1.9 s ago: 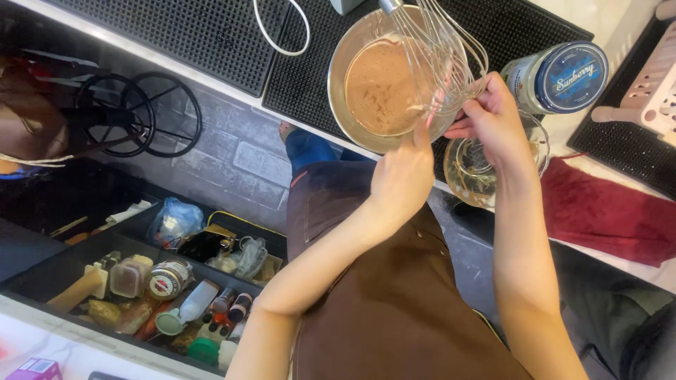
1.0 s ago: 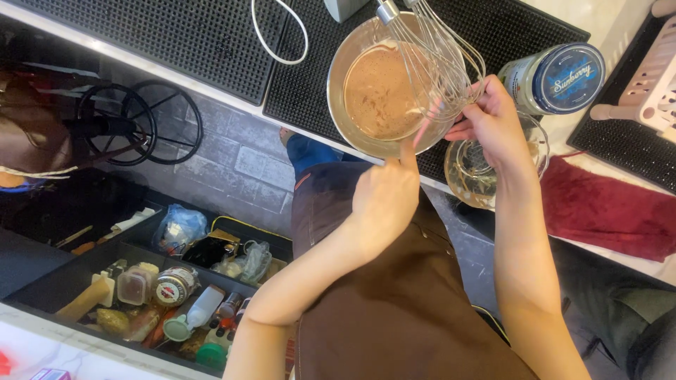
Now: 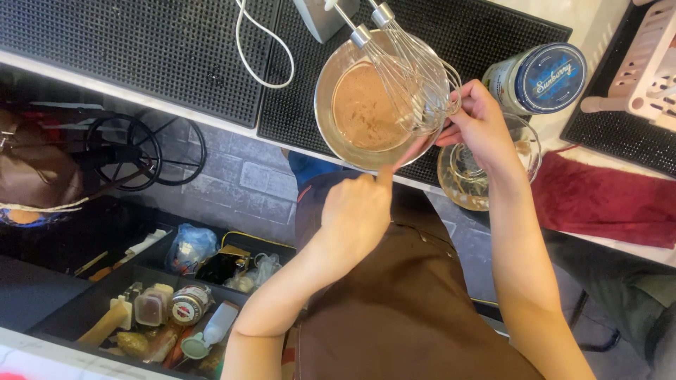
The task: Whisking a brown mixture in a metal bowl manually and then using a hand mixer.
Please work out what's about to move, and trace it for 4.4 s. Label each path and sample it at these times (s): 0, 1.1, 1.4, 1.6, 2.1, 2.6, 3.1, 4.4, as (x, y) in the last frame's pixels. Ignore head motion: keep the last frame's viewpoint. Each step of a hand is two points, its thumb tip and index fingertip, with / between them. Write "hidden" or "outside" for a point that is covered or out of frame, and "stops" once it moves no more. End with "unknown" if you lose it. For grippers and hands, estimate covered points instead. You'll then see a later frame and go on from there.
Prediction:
pink silicone spatula: (410, 154) (391, 161) (377, 170) (369, 174) (379, 133) (389, 91) (369, 125) (347, 146)
small metal bowl of brown mixture: (381, 100) (396, 121) (397, 129) (398, 129) (403, 128) (407, 132) (404, 131) (402, 129)
left hand: (376, 196)/(379, 176) (365, 171)/(359, 174) (352, 174)/(349, 175) (346, 170)/(341, 171) (327, 141)/(327, 144) (359, 104)/(369, 91) (324, 140)/(353, 123) (309, 155)/(321, 145)

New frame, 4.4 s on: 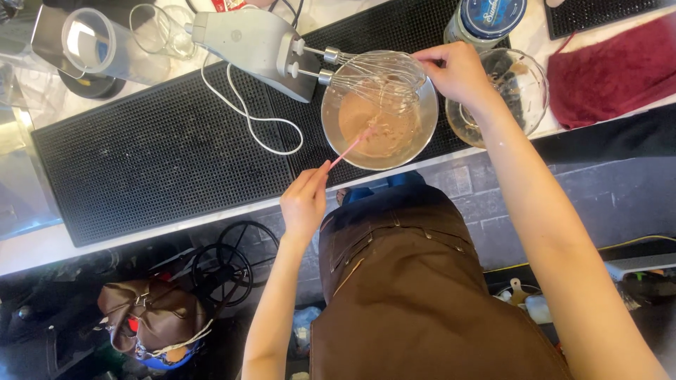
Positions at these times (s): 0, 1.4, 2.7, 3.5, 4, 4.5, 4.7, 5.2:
pink silicone spatula: (346, 151) (348, 170) (494, 141) stops
white electric hand mixer: (257, 44) (257, 44) (269, 48) (254, 94) (334, 117) (374, 130) (375, 122) (377, 118)
small metal bowl of brown mixture: (379, 110) (391, 114) (391, 114) (391, 114) (391, 114) (401, 108) stops
left hand: (324, 176)/(327, 163) (333, 201)/(332, 187) (240, 81)/(219, 14) (209, 100)/(201, 76) (281, 168)/(335, 75) (340, 114)/(364, 85) (337, 102)/(358, 82) (332, 115)/(349, 81)
right hand: (419, 62)/(413, 55) (487, 138)/(496, 119) (360, 236)/(362, 233) (398, 189)/(400, 195) (398, 179)/(405, 173) (387, 175)/(416, 159) (402, 176)/(411, 160) (430, 160)/(415, 148)

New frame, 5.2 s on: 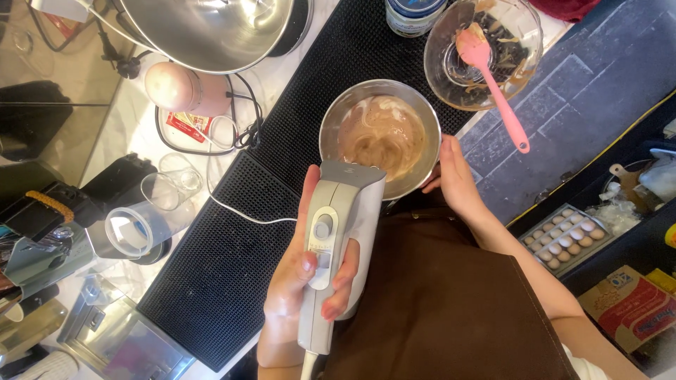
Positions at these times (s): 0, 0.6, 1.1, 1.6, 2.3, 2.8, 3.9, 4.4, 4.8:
white electric hand mixer: (336, 241) (332, 235) (347, 226) (339, 245) (331, 244) (335, 219) (332, 233) (353, 234) (326, 221)
left hand: (306, 252)/(315, 176) (306, 250)/(304, 171) (327, 241)/(326, 161) (315, 257)/(320, 180) (308, 256)/(317, 180) (309, 235)/(321, 159) (313, 256)/(320, 168) (346, 255)/(352, 168) (308, 241)/(303, 160)
right hand: (449, 142)/(429, 135) (444, 133)/(423, 125) (437, 146)/(428, 127) (432, 165)/(431, 146) (435, 129)/(423, 112) (435, 165)/(437, 143) (423, 181)/(432, 145) (430, 138)/(424, 114) (431, 152)/(430, 123)

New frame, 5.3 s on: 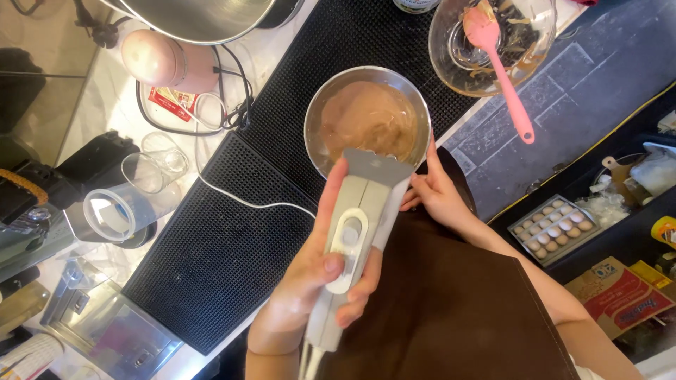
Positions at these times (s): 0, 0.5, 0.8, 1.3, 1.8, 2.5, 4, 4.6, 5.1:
pink silicone spatula: (500, 71) (500, 71) (500, 71) (500, 71) (500, 71) (500, 71) (500, 71) (500, 71) (499, 98)
white electric hand mixer: (355, 239) (323, 240) (338, 221) (336, 251) (318, 230) (318, 230) (321, 213) (347, 237) (325, 219)
left hand: (333, 255)/(346, 161) (294, 245)/(293, 164) (310, 225)/(325, 141) (306, 256)/(323, 171) (288, 240)/(286, 154) (288, 235)/(288, 152) (293, 214)/(285, 136) (329, 247)/(336, 156) (299, 226)/(300, 141)
right hand: (411, 177)/(431, 134) (441, 127)/(446, 93) (437, 121)/(444, 92) (439, 112)/(432, 92) (429, 142)/(436, 105) (426, 142)/(437, 107) (429, 166)/(445, 130) (490, 115)/(526, 71) (510, 136)/(518, 117)

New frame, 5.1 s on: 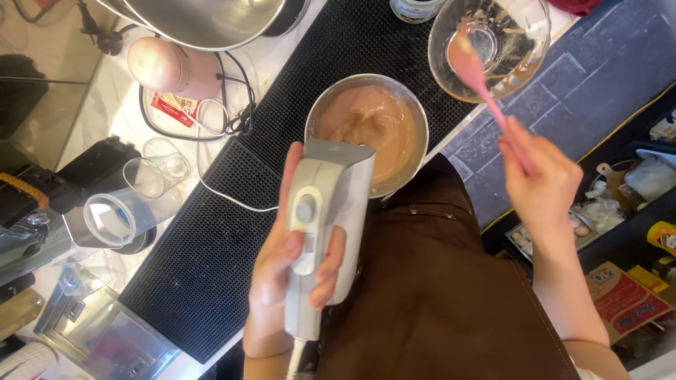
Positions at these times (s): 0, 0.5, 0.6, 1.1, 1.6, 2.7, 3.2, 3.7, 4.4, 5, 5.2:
pink silicone spatula: (492, 104) (408, 154) (409, 157) (407, 160) (414, 156) (417, 158) (469, 103) (490, 79) stops
white electric hand mixer: (322, 224) (315, 236) (314, 237) (311, 238) (313, 237) (312, 234) (333, 240) (321, 224) (337, 218) (324, 243) (332, 223)
left hand: (297, 230)/(298, 147) (279, 243)/(282, 167) (275, 244)/(283, 163) (273, 248)/(279, 165) (275, 245)/(279, 164) (282, 244)/(280, 162) (303, 243)/(312, 168) (289, 227)/(288, 147) (316, 227)/(312, 140) (296, 259)/(298, 171) (309, 241)/(305, 153)
right hand: (504, 142)/(511, 123) (448, 187)/(426, 167) (446, 191)/(425, 170) (444, 191)/(426, 175) (438, 184)/(435, 168) (454, 189)/(450, 173) (486, 141)/(503, 108) (528, 102)/(552, 76) (411, 107)/(416, 76) (439, 106)/(420, 93) (434, 114)/(417, 100)

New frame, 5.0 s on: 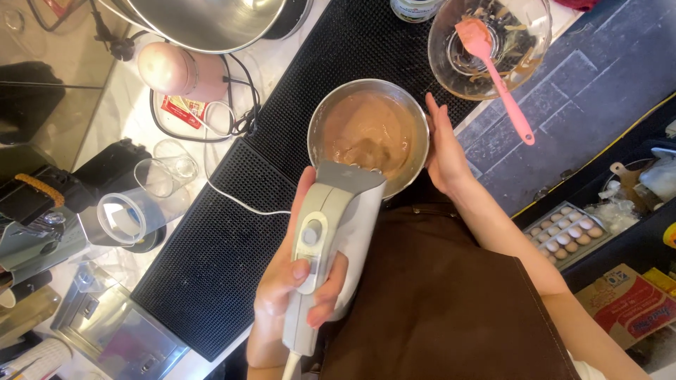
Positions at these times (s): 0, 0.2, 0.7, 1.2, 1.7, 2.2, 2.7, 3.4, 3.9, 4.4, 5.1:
white electric hand mixer: (327, 245) (336, 225) (311, 257) (333, 223) (330, 260) (320, 237) (341, 245) (338, 264) (324, 259) (316, 241) (297, 217)
left hand: (299, 261)/(304, 173) (312, 242)/(310, 156) (281, 272)/(280, 187) (314, 243)/(306, 155) (305, 288)/(313, 194) (302, 258)/(290, 166) (322, 270)/(321, 181) (319, 283)/(321, 191) (284, 243)/(301, 185) (315, 299)/(272, 230) (296, 254)/(284, 208)
right hand: (446, 108)/(427, 96) (441, 117)/(424, 102) (443, 122)/(422, 108) (441, 125)/(416, 112) (438, 126)/(414, 112) (436, 128)/(415, 114) (432, 129)/(414, 114) (378, 252)/(378, 165) (340, 243)/(277, 167) (335, 239)/(298, 187) (323, 226)/(324, 144)

